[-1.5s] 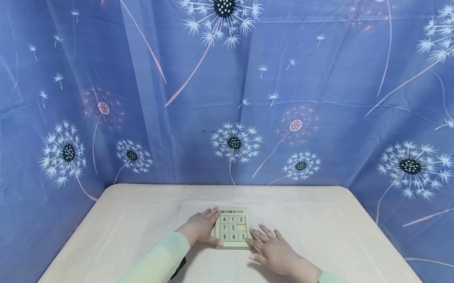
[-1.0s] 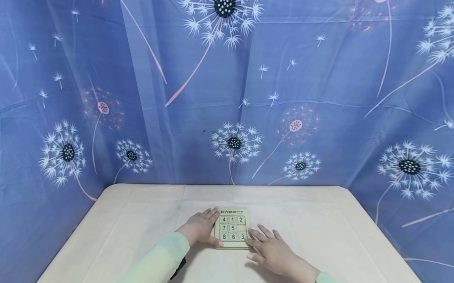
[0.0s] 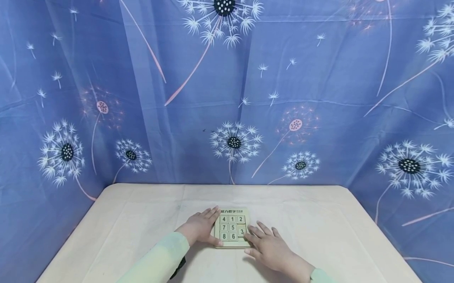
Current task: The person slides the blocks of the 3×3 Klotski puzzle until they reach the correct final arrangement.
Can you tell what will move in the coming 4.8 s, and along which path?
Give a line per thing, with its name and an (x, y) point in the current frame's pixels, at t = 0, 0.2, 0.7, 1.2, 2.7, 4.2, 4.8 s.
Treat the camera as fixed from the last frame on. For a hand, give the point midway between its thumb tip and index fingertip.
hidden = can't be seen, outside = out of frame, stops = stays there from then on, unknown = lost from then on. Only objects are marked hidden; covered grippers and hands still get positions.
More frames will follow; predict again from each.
right hand: (246, 243) (245, 241) (245, 239) (245, 238) (241, 247) (247, 243) (233, 244)

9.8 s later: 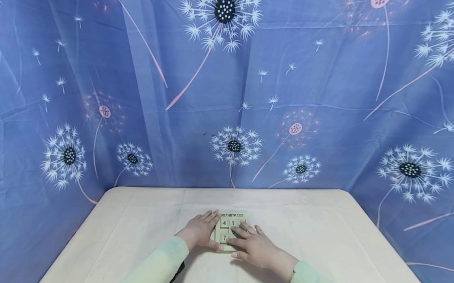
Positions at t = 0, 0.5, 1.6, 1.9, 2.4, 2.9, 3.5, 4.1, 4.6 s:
right hand: (231, 249) (231, 252) (231, 237) (229, 232) (230, 231) (230, 234) (230, 237) (231, 240) (239, 232)

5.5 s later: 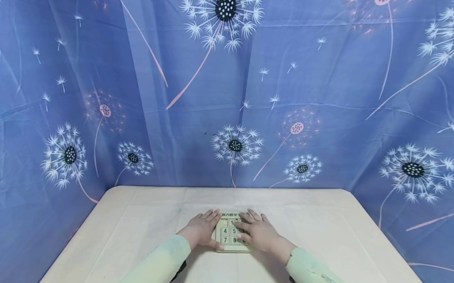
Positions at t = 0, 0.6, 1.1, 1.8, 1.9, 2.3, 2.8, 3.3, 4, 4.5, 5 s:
right hand: (238, 229) (236, 230) (234, 229) (232, 229) (232, 229) (244, 230) stops

